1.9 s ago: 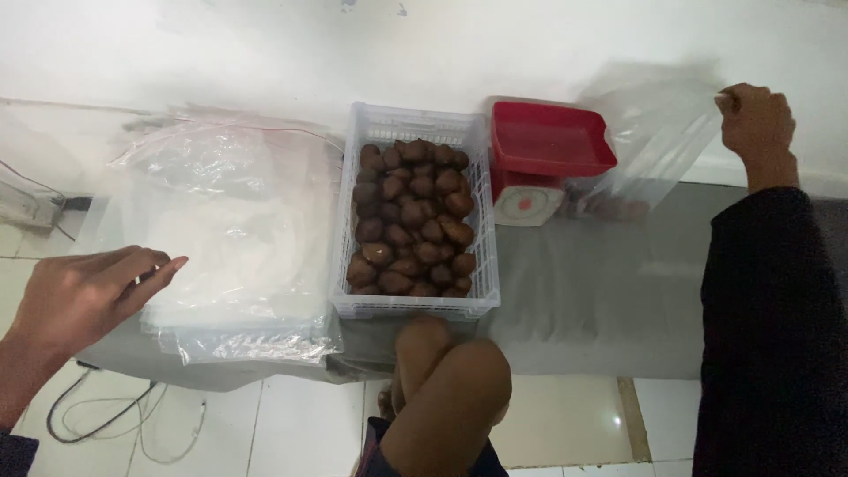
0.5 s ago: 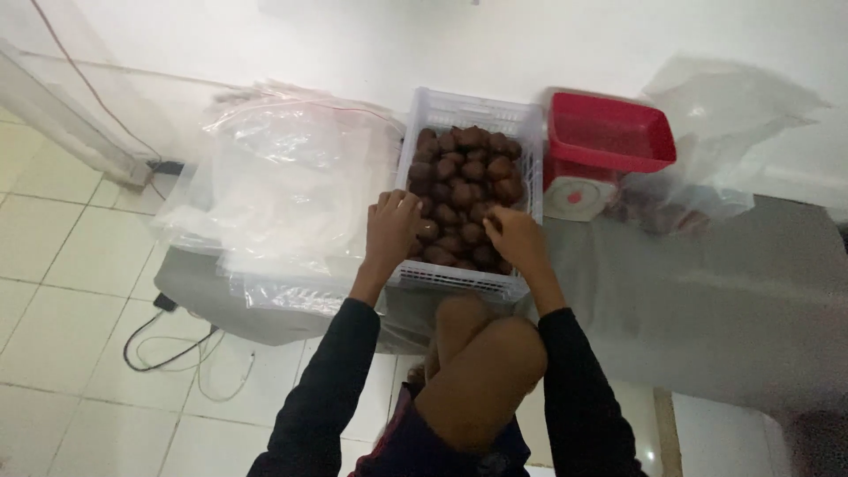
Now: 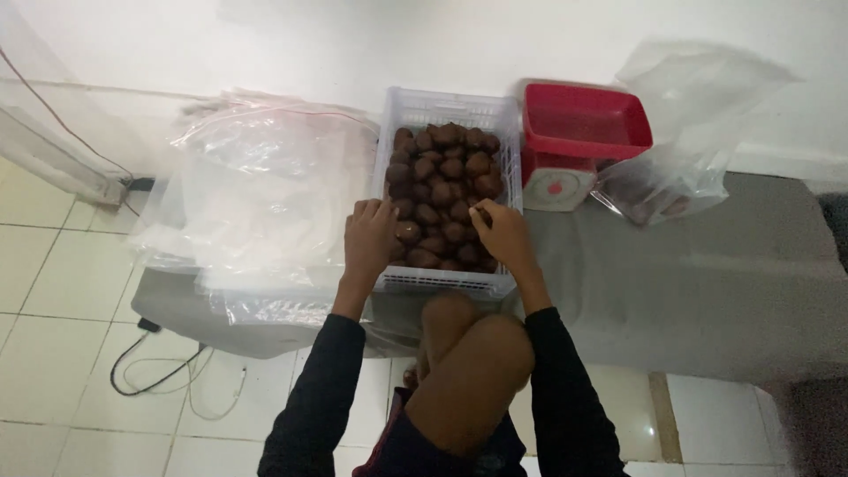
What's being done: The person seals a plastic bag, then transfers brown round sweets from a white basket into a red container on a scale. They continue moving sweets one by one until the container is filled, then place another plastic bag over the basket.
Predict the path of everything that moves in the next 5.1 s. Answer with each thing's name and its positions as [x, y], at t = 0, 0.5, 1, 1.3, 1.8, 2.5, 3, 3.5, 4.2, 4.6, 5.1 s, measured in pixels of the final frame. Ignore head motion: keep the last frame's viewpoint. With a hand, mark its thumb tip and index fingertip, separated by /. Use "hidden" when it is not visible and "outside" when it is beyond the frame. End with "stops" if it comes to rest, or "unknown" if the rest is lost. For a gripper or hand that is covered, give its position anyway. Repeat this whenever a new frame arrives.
elongated golden-brown sweet: [475, 208] [475, 208] [475, 208] [475, 208] [472, 207] [472, 192] [556, 115] [555, 112] [542, 113] stops
right hand: [470, 210]/[473, 210] [471, 204]/[471, 206] [472, 198]/[473, 190] [484, 215]/[487, 204] [483, 220]/[486, 209] [473, 197]/[483, 190] [547, 125]/[562, 119] [558, 123]/[568, 106] [541, 119]/[552, 103] [546, 116]/[558, 98] [504, 144]/[504, 133]

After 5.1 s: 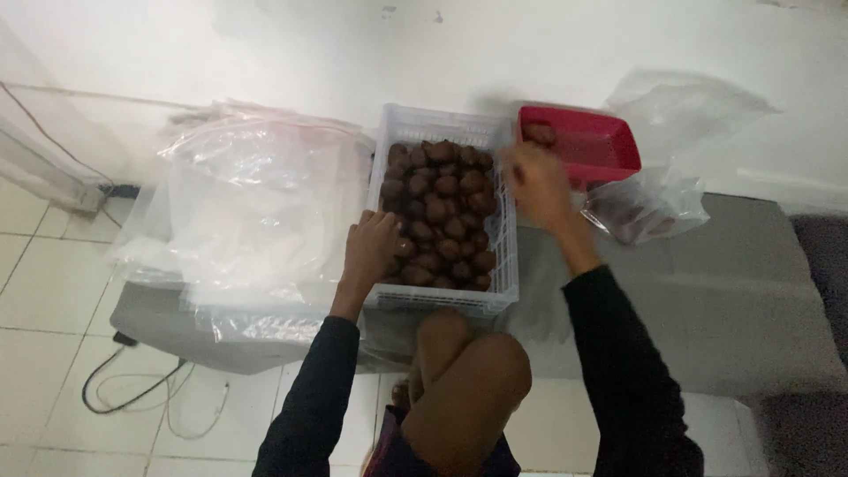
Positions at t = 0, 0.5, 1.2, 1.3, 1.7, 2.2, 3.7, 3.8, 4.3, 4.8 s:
round brown sweet: [449, 248] [444, 246] [448, 234] [451, 231] [462, 213] [586, 120] [570, 139] stops
right hand: [501, 165]/[501, 154] [443, 257]/[450, 236] [440, 253]/[453, 225] [443, 249]/[456, 222] [450, 229]/[471, 201] [574, 135]/[593, 111] [454, 225]/[461, 211] [447, 230]/[459, 211] [463, 280]/[471, 264] [480, 269]/[482, 279]

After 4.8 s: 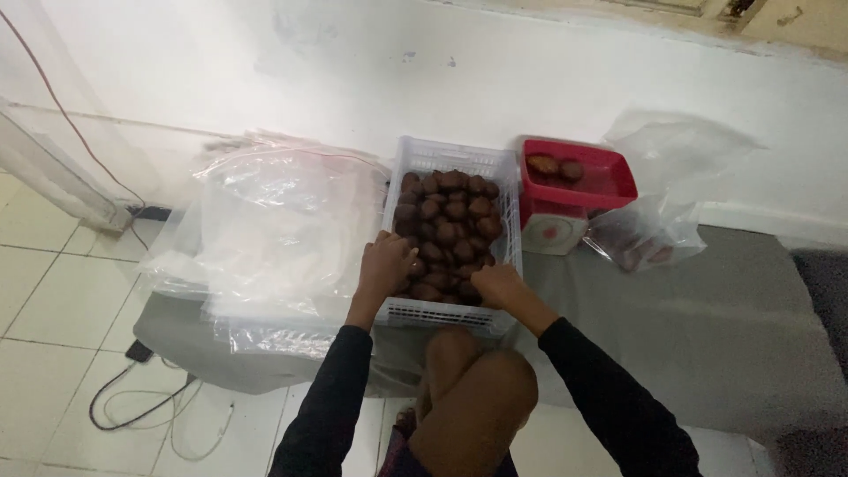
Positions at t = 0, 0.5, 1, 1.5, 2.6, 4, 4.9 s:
oval brown sweet: [468, 289] [459, 283] [457, 288] [463, 283] [608, 170] [604, 164] [598, 168]
right hand: [488, 290]/[490, 299] [460, 300]/[460, 283] [450, 307]/[455, 298] [457, 304]/[458, 279] [614, 175]/[626, 171] [545, 168]/[563, 160] [465, 280]/[459, 267]

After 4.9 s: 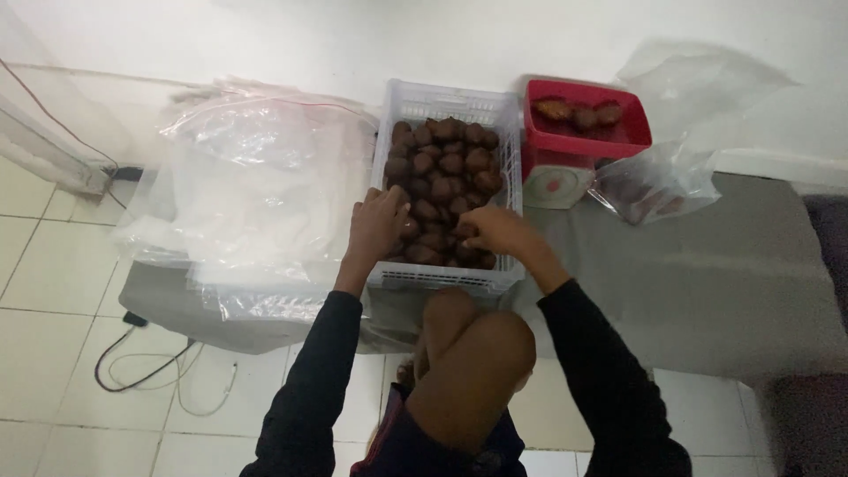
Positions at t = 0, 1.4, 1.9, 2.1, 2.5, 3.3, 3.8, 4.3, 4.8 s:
tapered dark brown sweet: [423, 254] [422, 250] [425, 223] [444, 196] [547, 140] [564, 122] [555, 123] stops
right hand: [462, 244]/[455, 230] [412, 263]/[419, 243] [429, 215]/[421, 230] [453, 191]/[446, 204] [545, 150]/[567, 133] [551, 128]/[577, 101] [550, 145]/[559, 112] [553, 140]/[556, 108] [529, 100]/[529, 93]

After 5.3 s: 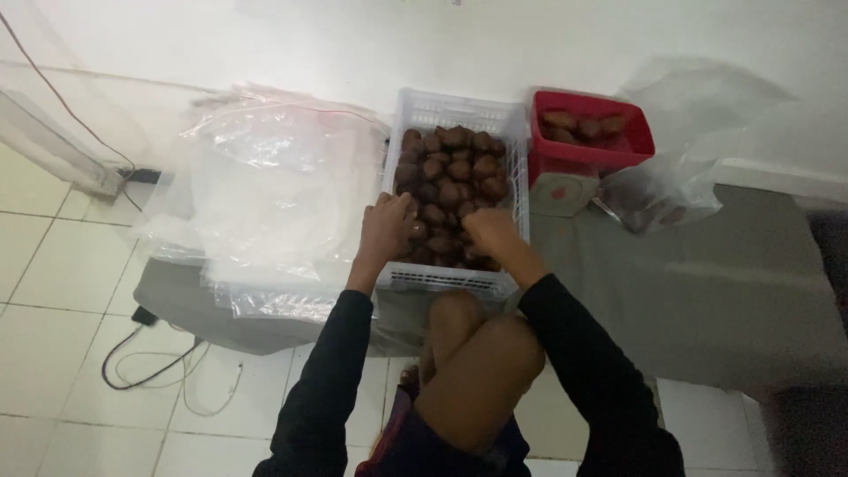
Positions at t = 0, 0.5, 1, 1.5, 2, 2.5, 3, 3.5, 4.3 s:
plump brown sweet: [488, 236] [481, 229] [479, 209] [551, 170] [625, 115] [595, 131] [593, 130] [595, 130] [592, 140]
right hand: [470, 254]/[476, 241] [473, 254]/[478, 242] [474, 224]/[488, 195] [547, 180]/[559, 164] [606, 119]/[632, 107] [588, 148]/[600, 135] [583, 146]/[608, 135] [582, 138]/[612, 136] [452, 220]/[456, 201]

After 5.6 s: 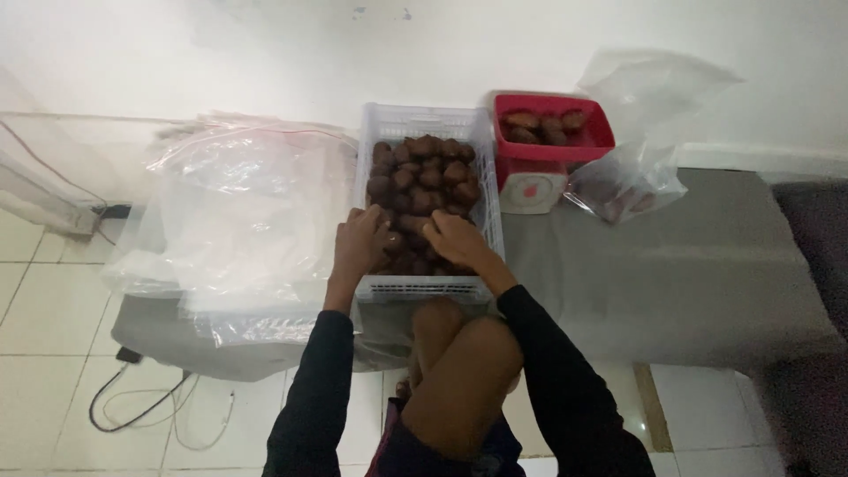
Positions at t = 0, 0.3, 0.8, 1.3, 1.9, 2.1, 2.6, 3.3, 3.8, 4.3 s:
reddish-brown sweet: [425, 228] [480, 185] [605, 120] [583, 130] [578, 137] stops
left hand: [388, 225]/[382, 225] [387, 226]/[382, 225] [390, 223]/[385, 224] [388, 228]/[383, 225] [389, 223]/[384, 224] [387, 223]/[384, 225] [388, 229]/[383, 224] [387, 225]/[382, 226] [376, 212]/[376, 211] [281, 251]/[251, 242]
right hand: [423, 224]/[435, 234] [488, 173]/[482, 189] [586, 125]/[608, 116] [591, 132]/[596, 125] [589, 129]/[593, 135] [585, 128]/[591, 136] [479, 174]/[479, 166] [448, 226]/[460, 228] stops

